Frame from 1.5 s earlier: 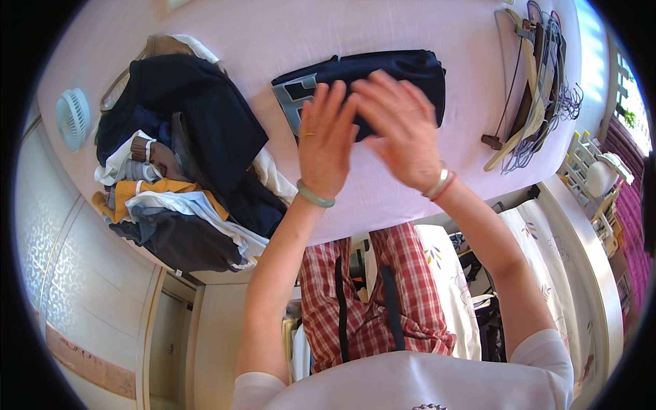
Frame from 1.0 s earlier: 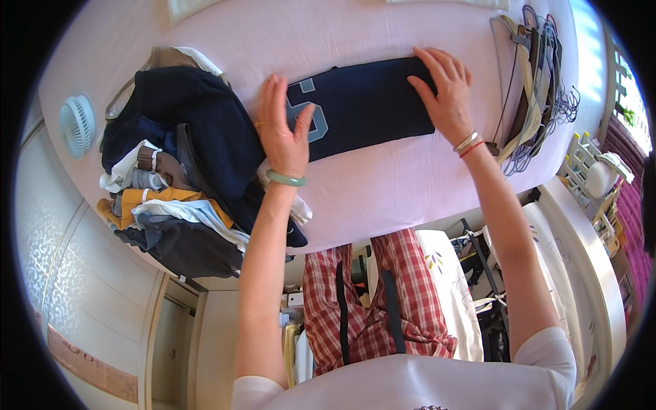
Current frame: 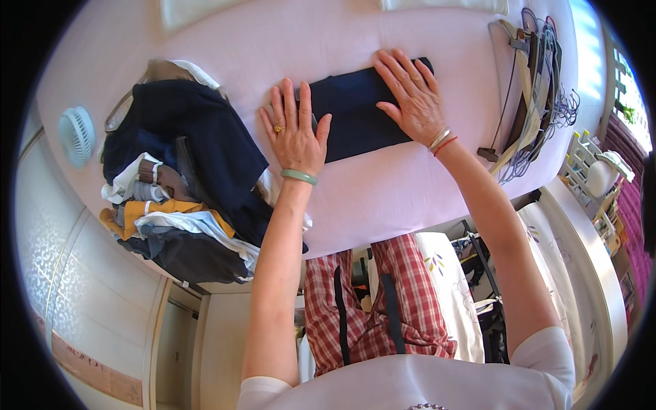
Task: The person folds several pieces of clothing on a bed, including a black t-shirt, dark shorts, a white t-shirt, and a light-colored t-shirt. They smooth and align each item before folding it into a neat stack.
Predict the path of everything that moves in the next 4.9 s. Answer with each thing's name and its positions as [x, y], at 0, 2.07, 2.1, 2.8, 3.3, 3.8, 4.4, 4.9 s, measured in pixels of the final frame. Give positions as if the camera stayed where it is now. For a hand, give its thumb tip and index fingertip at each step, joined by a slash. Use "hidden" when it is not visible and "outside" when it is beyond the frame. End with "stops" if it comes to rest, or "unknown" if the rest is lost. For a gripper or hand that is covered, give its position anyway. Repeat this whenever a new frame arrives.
navy t-shirt with number print: [357, 113] [83, 110] stops
dark gray shorts with lace trim: [156, 241] [156, 241] [156, 241] [169, 248] [164, 231] [151, 264] stops
black t-shirt: [197, 257] [197, 257] [197, 257] [197, 257] [172, 293] [174, 324] [186, 381] [215, 214]
left hand: [327, 114]/[305, 84] [102, 170]/[104, 154] [101, 180]/[101, 165] [142, 269]/[143, 257] [172, 272]/[174, 268] [212, 326]/[210, 318] [169, 384]/[150, 363] [240, 284]/[222, 276]
right hand: [379, 101]/[382, 61] [136, 117]/[131, 95] [133, 134]/[128, 116] [188, 272]/[186, 265] [188, 239]/[185, 225] [184, 303]/[192, 290] [206, 285]/[192, 252] [289, 245]/[293, 239]

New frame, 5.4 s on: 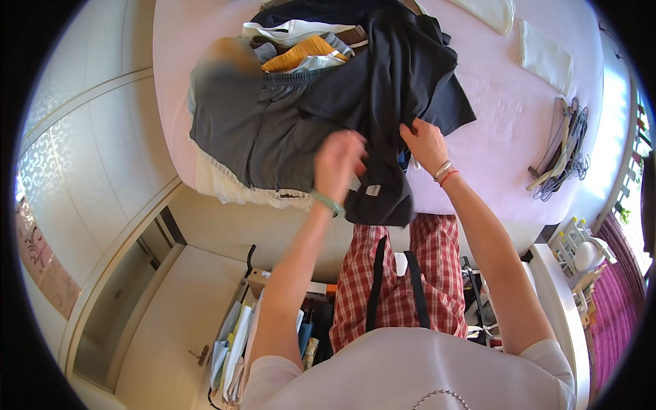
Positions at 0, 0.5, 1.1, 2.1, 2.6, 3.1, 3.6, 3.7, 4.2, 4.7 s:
dark gray shorts with lace trim: [261, 133] [275, 130] [280, 140] [530, 342] [532, 283] [596, 308] [527, 327] [541, 307] [527, 408] [542, 395]
black t-shirt: [390, 102] [394, 88] [407, 108] [569, 334] stops
left hand: [355, 147]/[356, 148] [261, 99]/[261, 93] [235, 113]/[239, 107] outside [376, 145]/[400, 144] [581, 336]/[581, 286] [420, 229]/[449, 210] [406, 205]/[419, 178] [567, 373]/[575, 335] [525, 396]/[525, 379]
right hand: [400, 125]/[411, 134] [383, 127]/[385, 127] [366, 134]/[361, 128] [503, 227]/[505, 201] [590, 306]/[600, 279] [586, 243]/[606, 232] [592, 302]/[600, 292] [604, 304]/[609, 297] [578, 312]/[589, 301] [578, 315]/[562, 318]

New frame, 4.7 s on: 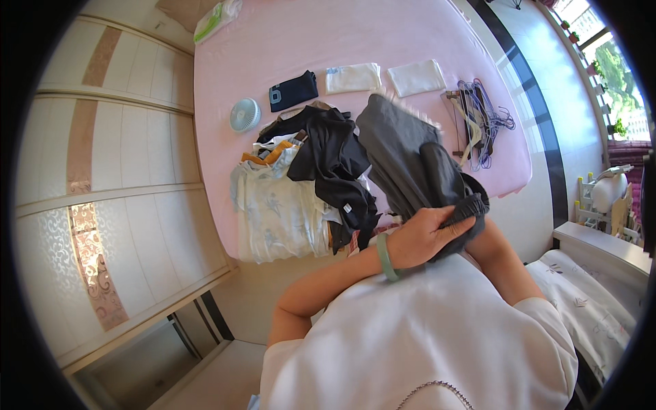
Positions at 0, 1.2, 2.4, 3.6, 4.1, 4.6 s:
dark gray shorts with lace trim: [415, 169] [342, 135] [360, 148] [344, 133] [350, 149] [357, 156]
left hand: [468, 221]/[469, 221] [269, 110]/[296, 106] [298, 159]/[303, 151] [259, 141]/[250, 140] [251, 139]/[255, 122] [285, 159]/[295, 147]
right hand: [404, 133]/[394, 143] [455, 149]/[458, 148] [433, 93]/[411, 93] [437, 91]/[421, 93] [435, 87]/[423, 82] [407, 121]/[420, 117]

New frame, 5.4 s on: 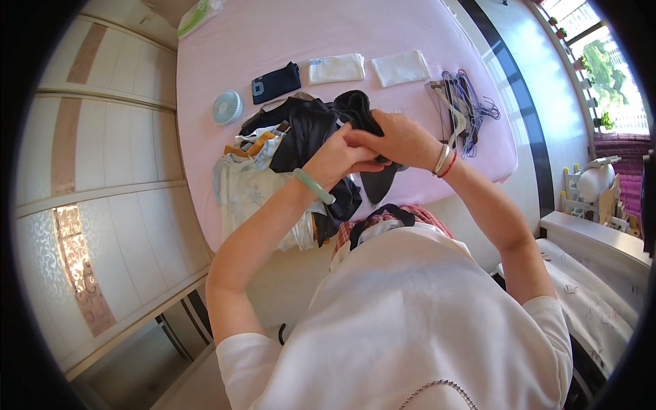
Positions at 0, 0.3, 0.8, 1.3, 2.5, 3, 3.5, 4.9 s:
dark gray shorts with lace trim: [364, 123] [376, 108] [346, 133] [371, 124] [400, 141] [399, 101] [393, 137] [392, 132]
left hand: [376, 148]/[377, 130] [374, 159]/[354, 110] [314, 118]/[332, 107] [343, 141]/[339, 135] [349, 145]/[344, 136] [358, 106]/[355, 100] [368, 158]/[362, 149] [370, 150]/[354, 146]
right hand: [364, 136]/[371, 125] [386, 111]/[381, 95] [390, 112]/[379, 81] [396, 117]/[413, 133] [439, 136]/[438, 116] [443, 102]/[442, 91] [424, 152]/[428, 145] [418, 137]/[429, 129]

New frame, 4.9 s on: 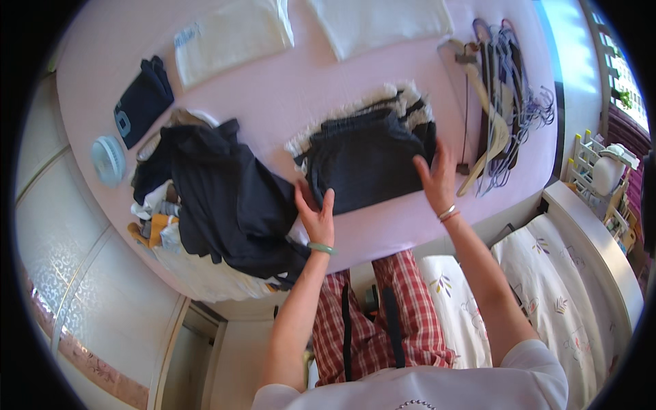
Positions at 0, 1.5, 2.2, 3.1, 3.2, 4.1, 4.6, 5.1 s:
dark gray shorts with lace trim: [367, 154] outside stops
black t-shirt: [234, 200] [234, 200] [234, 200] [221, 231] [219, 233] [236, 216] [245, 198] [245, 198]
left hand: [330, 190]/[300, 179] [283, 1]/outside [223, 204]/[244, 164] [183, 247]/[177, 243] [177, 243]/[172, 240] [205, 260]/[198, 255] [194, 276]/[196, 268] [197, 272]/[198, 269]
right hand: [417, 157]/[438, 138] outside [337, 130]/[300, 125] [203, 236]/[181, 217] [196, 233]/[172, 217] [214, 218]/[225, 208] [187, 235]/[187, 229] [195, 249]/[202, 241]

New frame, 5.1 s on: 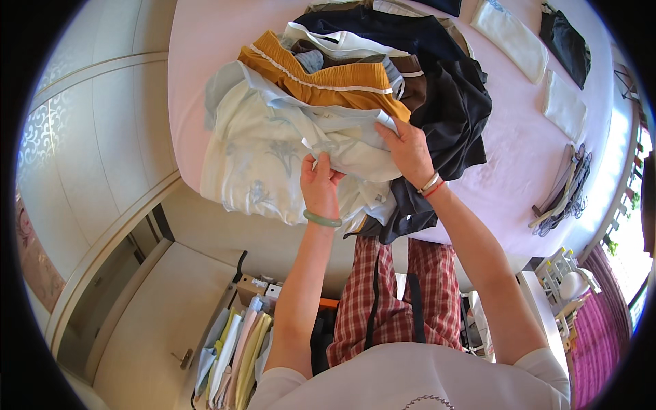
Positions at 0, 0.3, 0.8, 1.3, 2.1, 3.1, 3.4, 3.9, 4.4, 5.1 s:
white shirt with pale blue floral print: [282, 159] [285, 158] [282, 160] [307, 146] [331, 130] [496, 350] [519, 362] [545, 369] [554, 353] [539, 366]
left hand: [325, 154]/[326, 152] [324, 155]/[326, 151] [331, 151]/[331, 153] [318, 173]/[309, 162] [319, 214]/[327, 215] [498, 400]/[517, 404] outside [507, 383]/[537, 405] [539, 382]/[560, 385] [530, 358]/[539, 339]
right hand: [379, 128]/[385, 128] [377, 136]/[380, 133] [370, 162]/[370, 136] [413, 106]/[410, 109] [343, 229]/[348, 210] [437, 360]/[436, 349] [513, 377]/[535, 354] [536, 396]/[569, 362] [532, 368]/[569, 331] unknown

